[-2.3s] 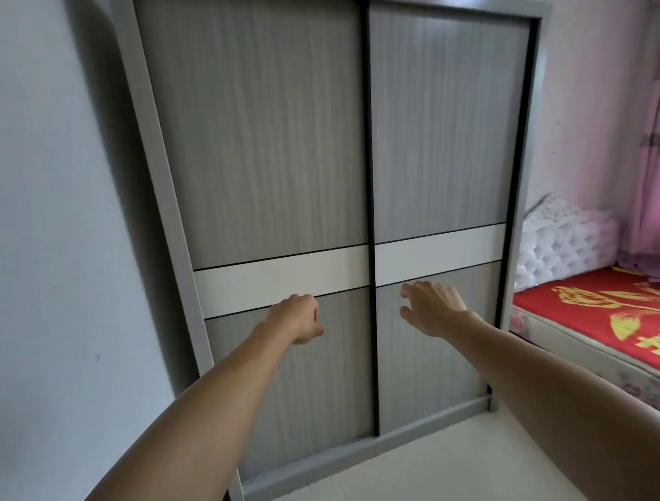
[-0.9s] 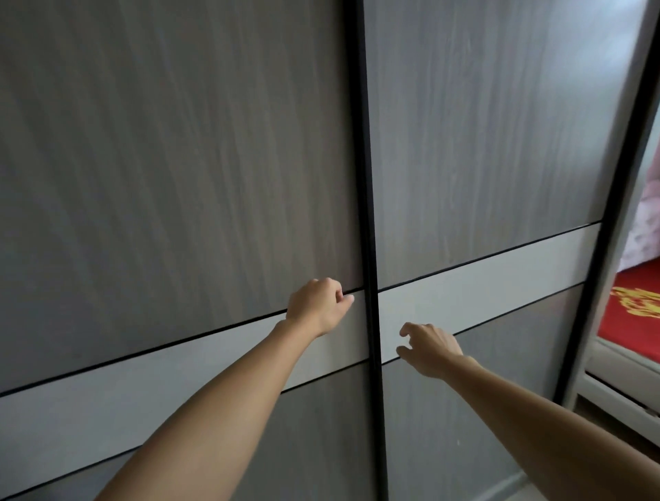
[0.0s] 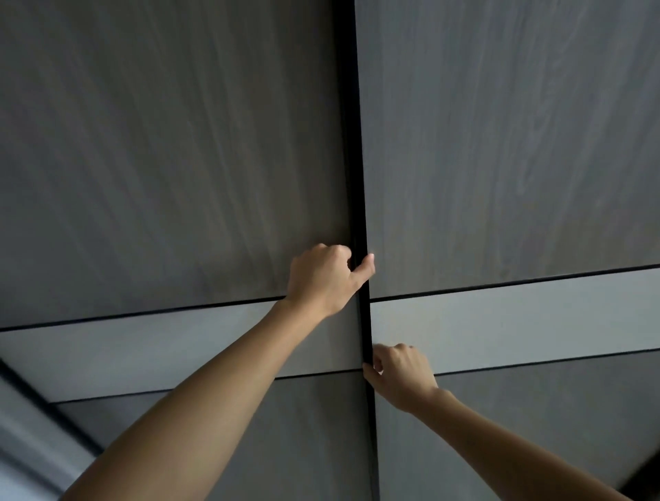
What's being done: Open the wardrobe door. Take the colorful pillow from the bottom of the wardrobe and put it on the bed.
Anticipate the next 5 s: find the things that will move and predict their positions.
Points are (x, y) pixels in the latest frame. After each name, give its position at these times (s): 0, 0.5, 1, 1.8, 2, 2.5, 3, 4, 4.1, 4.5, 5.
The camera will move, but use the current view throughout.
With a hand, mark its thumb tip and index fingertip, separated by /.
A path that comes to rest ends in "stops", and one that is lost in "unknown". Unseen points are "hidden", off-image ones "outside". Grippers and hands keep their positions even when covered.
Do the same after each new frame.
gray wood-grain sliding wardrobe door: (531, 253) (419, 257) (314, 256) (196, 264) (193, 265) outside stops
colorful feather-print pillow: hidden hidden hidden hidden hidden hidden (477, 429) (477, 429) (477, 429) (477, 429) (455, 372)
left hand: (373, 255)/(338, 278) (226, 269)/(191, 298) (79, 292)/(45, 321) outside outside (35, 372)/(35, 372) (420, 473)/(406, 467) (559, 467)/(547, 466) (558, 464)/(546, 464) (524, 463)/(516, 459) (488, 442)/(472, 411)
right hand: (368, 361)/(381, 370) (251, 379)/(261, 379) (182, 378)/(173, 363) (112, 367)/(69, 344) (107, 370)/(62, 346) (163, 418)/(153, 404) outside (657, 465)/(648, 460) (642, 458)/(635, 453) (575, 445)/(568, 437) (522, 420)/(512, 398)

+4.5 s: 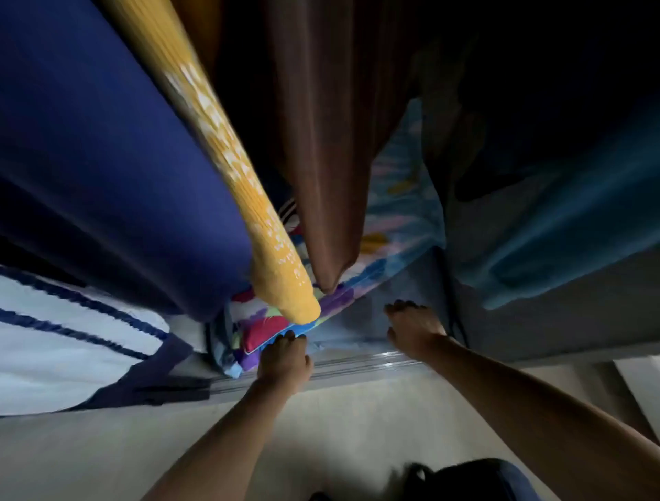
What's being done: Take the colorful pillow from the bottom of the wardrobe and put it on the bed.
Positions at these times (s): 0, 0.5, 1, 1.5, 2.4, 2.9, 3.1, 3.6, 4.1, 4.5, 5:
colorful feather-print pillow: (345, 263) (323, 216) (316, 232) (318, 238) (344, 391) (410, 486) outside outside outside outside outside
left hand: (305, 355)/(301, 347) (317, 305)/(302, 271) (276, 324)/(279, 308) (289, 326)/(279, 298) outside/(262, 471) outside outside unknown
right hand: (392, 327)/(389, 314) (369, 278)/(362, 252) (370, 300)/(363, 262) (367, 296)/(365, 282) (451, 390)/(444, 360) outside unknown

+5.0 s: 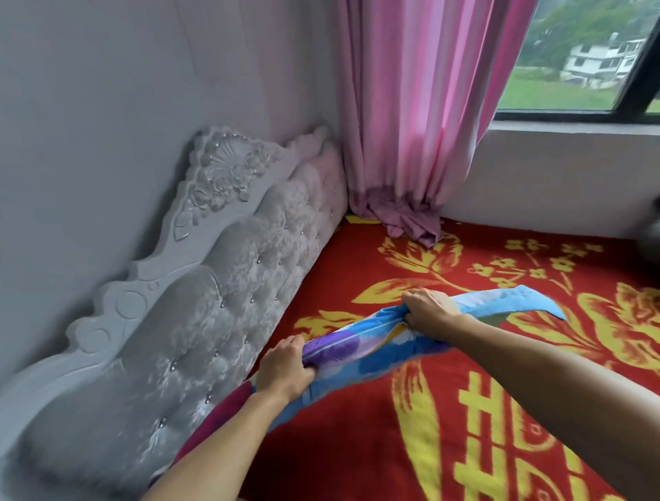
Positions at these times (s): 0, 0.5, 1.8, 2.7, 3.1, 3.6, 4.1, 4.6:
colorful feather-print pillow: (356, 349) (335, 293) (353, 315) (361, 253) (365, 250) (368, 257) (367, 251) (362, 264)
left hand: (311, 365)/(303, 355) (299, 302)/(292, 296) (318, 327)/(300, 317) (334, 243)/(320, 249) (338, 238)/(328, 229) (336, 259)/(330, 250) (338, 290)/(332, 278) (310, 341)/(310, 339)
right hand: (410, 312)/(410, 308) (370, 256)/(369, 252) (381, 333)/(400, 334) (398, 262)/(412, 261) (398, 236)/(409, 232) (379, 253)/(385, 246) (370, 281)/(374, 270) (379, 347)/(382, 348)

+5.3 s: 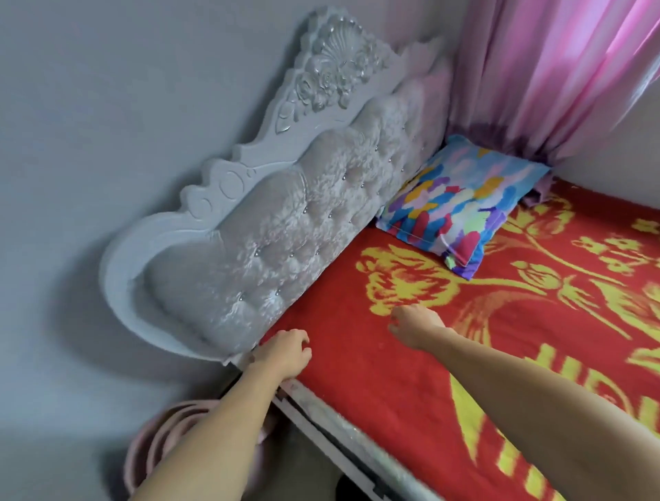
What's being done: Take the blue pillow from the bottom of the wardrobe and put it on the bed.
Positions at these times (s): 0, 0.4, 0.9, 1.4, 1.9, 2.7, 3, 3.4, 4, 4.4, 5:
left hand: (307, 346)/(307, 337) outside outside unknown
right hand: (392, 323)/(397, 323) outside outside outside outside outside outside outside unknown

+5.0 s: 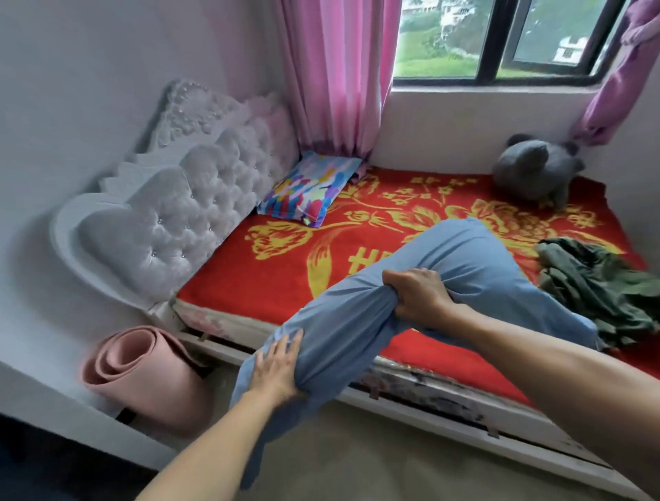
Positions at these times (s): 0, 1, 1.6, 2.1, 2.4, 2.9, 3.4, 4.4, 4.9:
plain blue pillow: (397, 300) (293, 259) (257, 224) (247, 225) (273, 253) (278, 263) (269, 267) (262, 271) (262, 271)
left hand: (308, 391)/(297, 328) (246, 256)/(253, 249) (217, 211)/(216, 207) (238, 221)/(231, 216) (261, 240)/(257, 241) (238, 226)/(231, 238) (225, 234)/(214, 236) (213, 266)/(213, 268) (207, 291)/(205, 298)
right hand: (398, 303)/(398, 292) (335, 234)/(330, 229) (279, 187)/(276, 183) (268, 185)/(265, 182) (302, 217)/(302, 218) (297, 232)/(308, 241) (285, 239)/(293, 246) (267, 260)/(272, 261) (256, 258)/(258, 260)

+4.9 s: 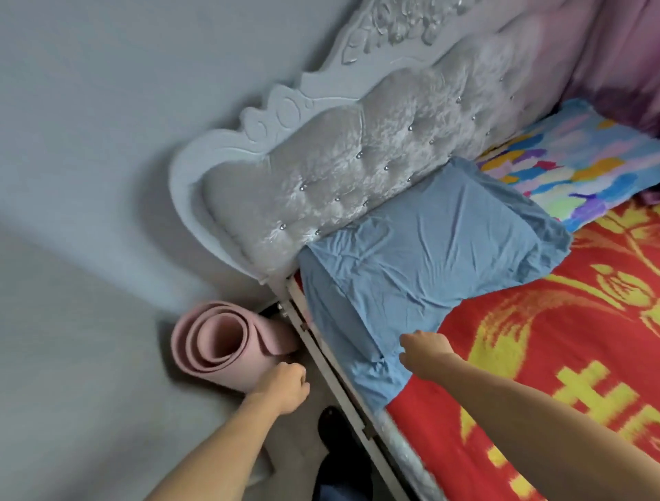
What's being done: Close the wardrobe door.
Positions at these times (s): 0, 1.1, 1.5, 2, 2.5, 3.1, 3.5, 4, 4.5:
left hand: (306, 381)/(300, 386) outside unknown
right hand: (405, 350)/(407, 347) outside outside unknown

